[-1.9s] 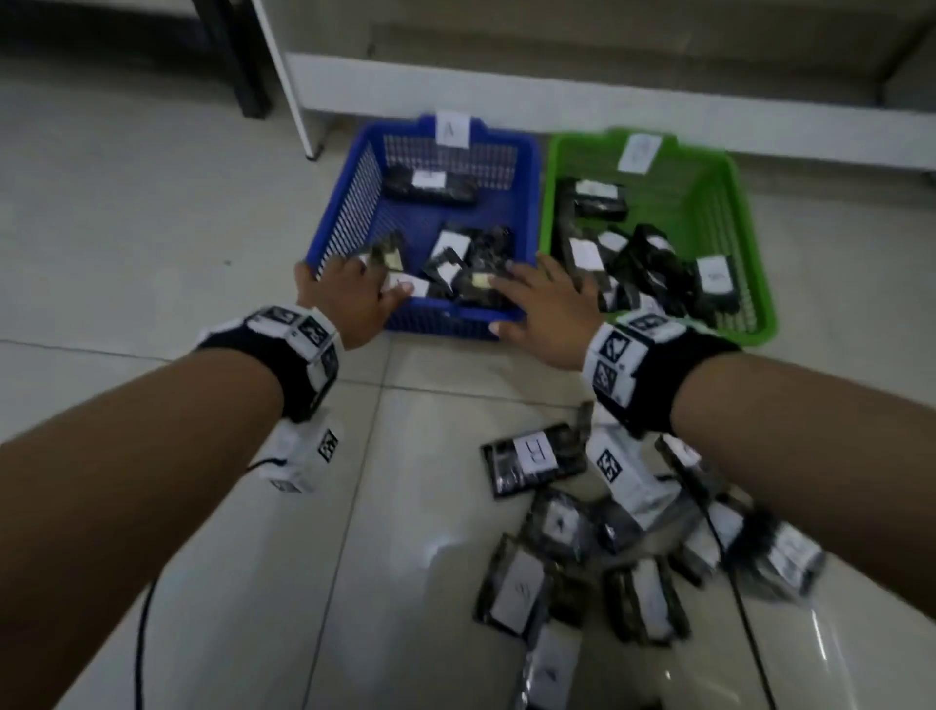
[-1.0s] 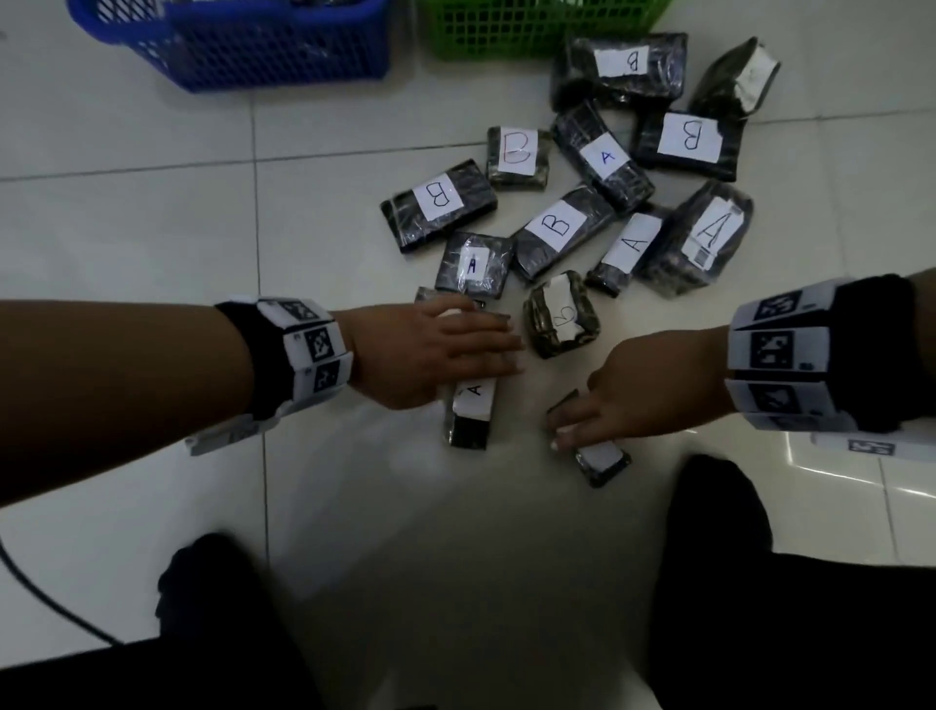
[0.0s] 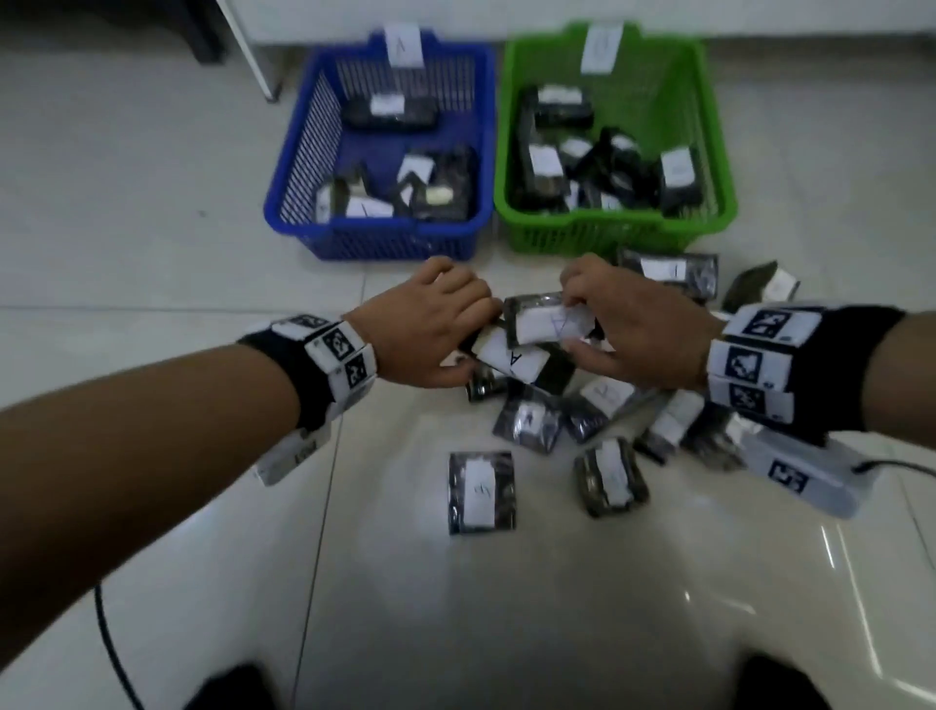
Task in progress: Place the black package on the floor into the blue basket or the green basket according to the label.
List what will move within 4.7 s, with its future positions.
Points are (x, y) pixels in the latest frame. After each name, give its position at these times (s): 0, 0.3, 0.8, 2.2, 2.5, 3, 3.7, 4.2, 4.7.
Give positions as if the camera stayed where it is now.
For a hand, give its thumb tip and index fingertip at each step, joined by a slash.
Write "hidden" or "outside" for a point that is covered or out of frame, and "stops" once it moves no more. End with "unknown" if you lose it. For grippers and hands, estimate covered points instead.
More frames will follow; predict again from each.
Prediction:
long narrow black package labelled A: (519, 360) (421, 166) (373, 169) (383, 170) stops
small black package with faint white label: (551, 321) (512, 183) (441, 164) (460, 174) stops
flat black package with small B on long label: (481, 492) (481, 492) (481, 492) (481, 492) (481, 492) (482, 490) (560, 263) (643, 186) (640, 202)
small square black package labelled A: (529, 420) (529, 420) (529, 420) (529, 420) (529, 420) (532, 426) (667, 186) (751, 219) (706, 147)
left hand: (480, 360)/(484, 312) (386, 209)/(371, 164) (362, 204)/(345, 172) (462, 294)/(462, 259) (482, 504)/(496, 449) (476, 512)/(502, 443) (559, 255)/(551, 221) (619, 186)/(629, 157) (592, 140)/(589, 136)
right hand: (562, 345)/(561, 311) (511, 209)/(513, 183) (423, 181)/(441, 156) (514, 308)/(505, 278) (546, 426)/(538, 388) (535, 417)/(521, 385) (667, 189)/(681, 139) (750, 219)/(774, 173) (707, 156)/(729, 112)

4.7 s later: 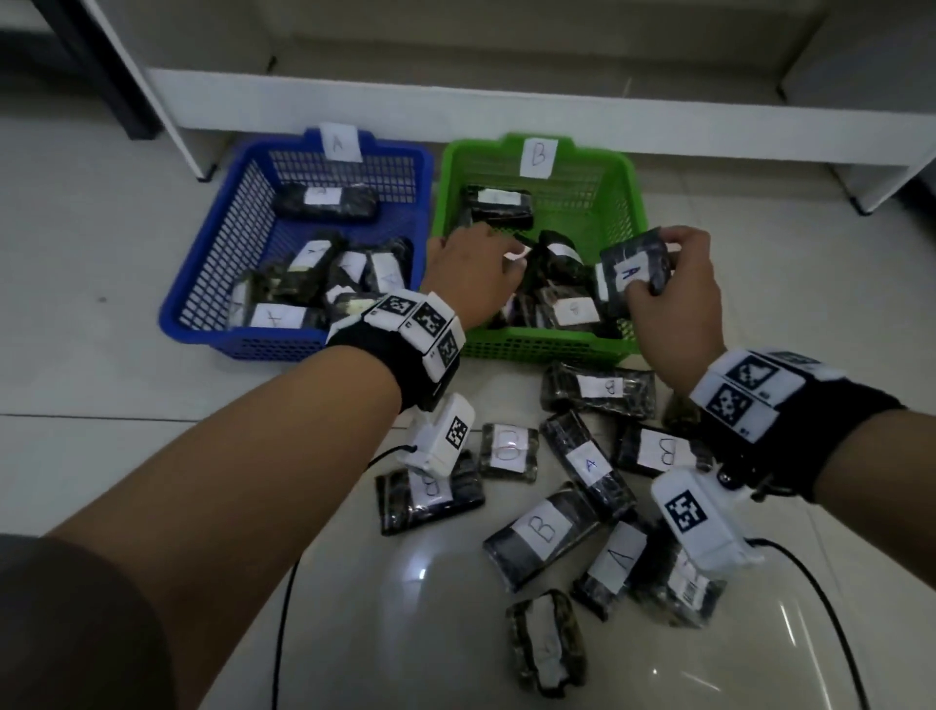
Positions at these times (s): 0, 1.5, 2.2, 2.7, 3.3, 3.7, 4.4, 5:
small square black package labelled A: (633, 269) (349, 270) stops
glossy black package with bold B label: (429, 492) (429, 492) (510, 441) (528, 212) (516, 226) (533, 245) stops
long black package labelled B: (543, 533) (543, 533) (536, 541) (580, 378) (624, 201) (589, 223) (597, 240) (597, 240)
left hand: (520, 255)/(520, 247) (325, 393)/(319, 346) (497, 467)/(537, 404) (523, 246)/(530, 192) (530, 260)/(505, 214) (535, 272)/(516, 239) (560, 338)/(576, 309) (517, 666)/(578, 626)
right hand: (635, 281)/(654, 239) (443, 418)/(429, 374) (570, 557)/(532, 495) (592, 410)/(591, 354) (627, 209)/(651, 200) (605, 243)/(609, 223) (599, 276)/(606, 235) (741, 592)/(670, 515)

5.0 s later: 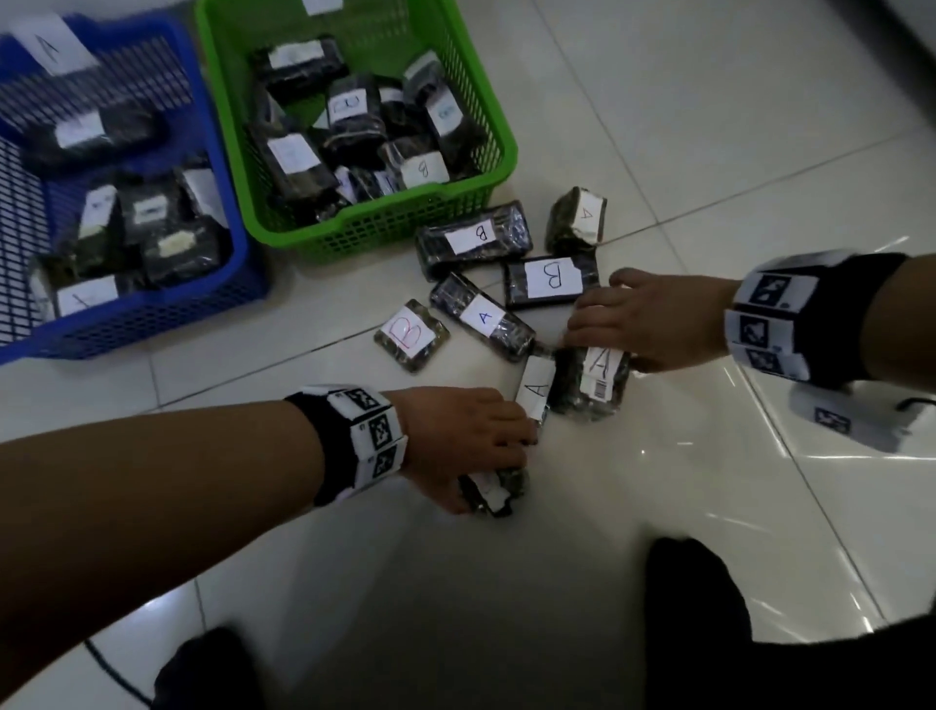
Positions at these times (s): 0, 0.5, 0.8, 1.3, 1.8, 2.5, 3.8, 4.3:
lumpy dark package with torn white label: (493, 487) (463, 398) (387, 268) (301, 66) (278, 68) (297, 72) stops
large black package with barcode A label: (594, 376) (581, 351) (521, 256) (431, 97) (451, 80) outside (125, 142) (137, 137)
left hand: (469, 508)/(514, 457) (473, 432)/(469, 373) (406, 302)/(387, 234) (317, 88)/(270, 26) (264, 73)/(262, 34) (250, 72)/(223, 7) outside (79, 190)/(71, 157)
right hand: (640, 373)/(568, 333) (607, 359)/(575, 314) (535, 270)/(521, 220) (457, 145)/(445, 56) (468, 124)/(464, 35) (372, 30)/outside (134, 184)/(139, 125) (243, 90)/(230, 89)

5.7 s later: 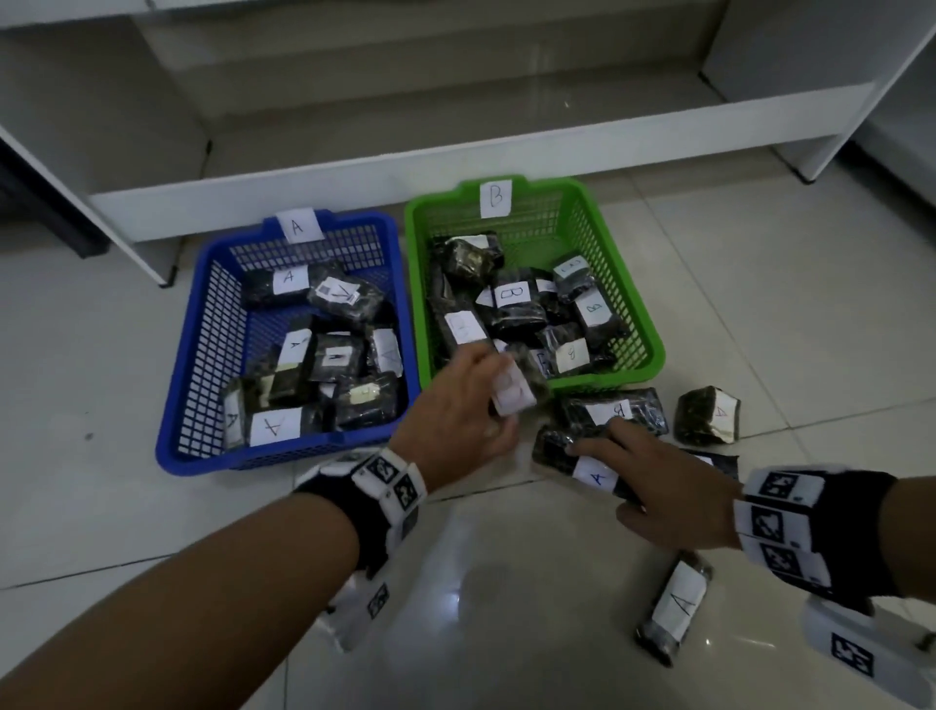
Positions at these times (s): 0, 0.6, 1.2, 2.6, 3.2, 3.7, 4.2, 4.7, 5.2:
small olive package with red B label: (515, 384) (468, 268) (478, 280) stops
long black package with blue A label: (588, 467) (602, 410) (597, 348) (254, 352) (259, 350) stops
slim black package labelled A: (674, 606) (674, 606) (674, 606) (674, 606) (674, 606) (676, 598) (681, 594) (569, 439) (290, 294)
wide flat black package labelled B: (712, 464) (712, 464) (712, 464) (712, 464) (712, 464) (712, 464) (676, 473) (638, 456) (479, 237)
left hand: (517, 417)/(512, 360) (476, 292)/(446, 253) (471, 294)/(455, 265) (188, 414)/(173, 378) (321, 351)/(305, 321) (683, 596)/(660, 527) (660, 607)/(659, 575) (567, 463)/(555, 409) (310, 314)/(278, 295)
right hand: (621, 505)/(564, 448) (627, 449)/(593, 390) (615, 390)/(599, 327) (266, 398)/(258, 338) (590, 423)/(563, 393) (705, 475)/(700, 446) (703, 500)/(663, 435) (647, 496)/(614, 413) (496, 269)/(473, 218)

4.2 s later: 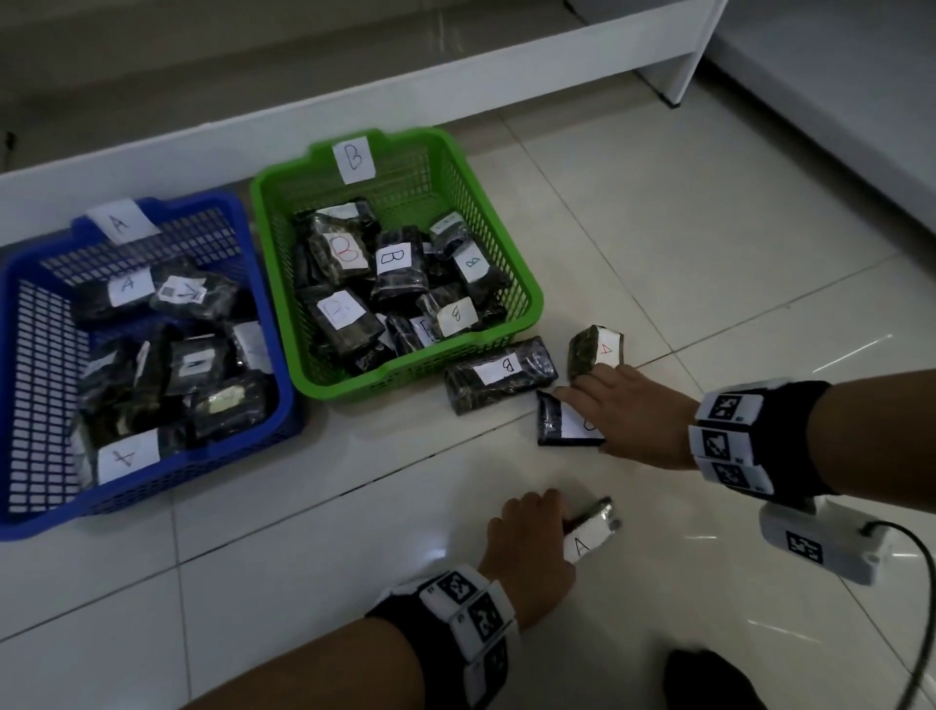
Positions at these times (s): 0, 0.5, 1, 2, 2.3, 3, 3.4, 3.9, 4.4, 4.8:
slim black package labelled A: (588, 533) (444, 412) (92, 306) (113, 338) stops
wide flat black package labelled B: (572, 419) (519, 413) (314, 207) (374, 224) (387, 189) (415, 213) stops
thick long black package labelled B: (500, 373) (500, 373) (500, 373) (500, 373) (500, 373) (500, 373) (500, 373) (503, 384) (530, 305) (408, 157)
small chunky olive package with red A label: (597, 350) (597, 350) (597, 350) (597, 350) (597, 350) (597, 350) (597, 350) (584, 363) (606, 207) (516, 212)
left hand: (567, 552)/(564, 521) (446, 435)/(427, 381) (130, 326)/(81, 311) (111, 345)/(103, 324) (115, 362)/(97, 362) (190, 309)/(128, 280) (488, 424)/(519, 390) (463, 423)/(475, 403) (495, 349)/(490, 310) (396, 169)/(382, 156)
right hand: (599, 439)/(556, 384) (532, 451)/(490, 374) (340, 240)/(303, 186) (366, 250)/(396, 228) (383, 226)/(406, 205) (392, 222)/(409, 170) (555, 318)/(545, 280) (578, 373)/(595, 329) (594, 235)/(622, 176) (517, 248)/(514, 194)

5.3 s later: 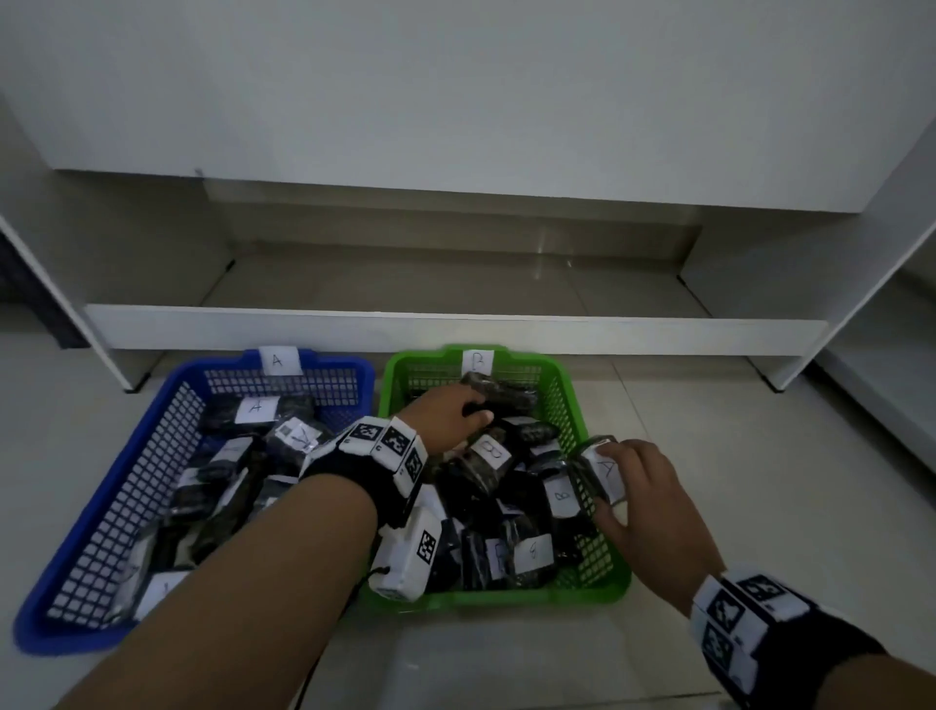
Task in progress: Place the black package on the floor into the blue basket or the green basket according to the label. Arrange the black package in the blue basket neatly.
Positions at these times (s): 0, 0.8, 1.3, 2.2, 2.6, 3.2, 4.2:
large black package with barcode A label: (298, 439) (298, 439) (298, 439) (298, 439) (290, 436) (316, 400) (319, 418)
slim black package labelled A: (228, 455) (228, 455) (228, 455) (228, 455) (228, 455) (228, 455) (229, 489)
small chunky olive package with red A label: (600, 470) (304, 379) (317, 385) (302, 364) (244, 394) (216, 395) (206, 395)
left hand: (491, 409)/(485, 390) (135, 477)/(139, 428) (133, 474)/(138, 438) (275, 383)/(287, 345) (241, 396)/(253, 367) (211, 397)/(209, 369) (251, 471)/(246, 431)
right hand: (595, 506)/(597, 455) (332, 392)/(307, 370) (340, 394)/(328, 381) (314, 375)/(307, 347) (286, 464)/(321, 420) (329, 416)/(298, 407) (327, 446)/(319, 417)

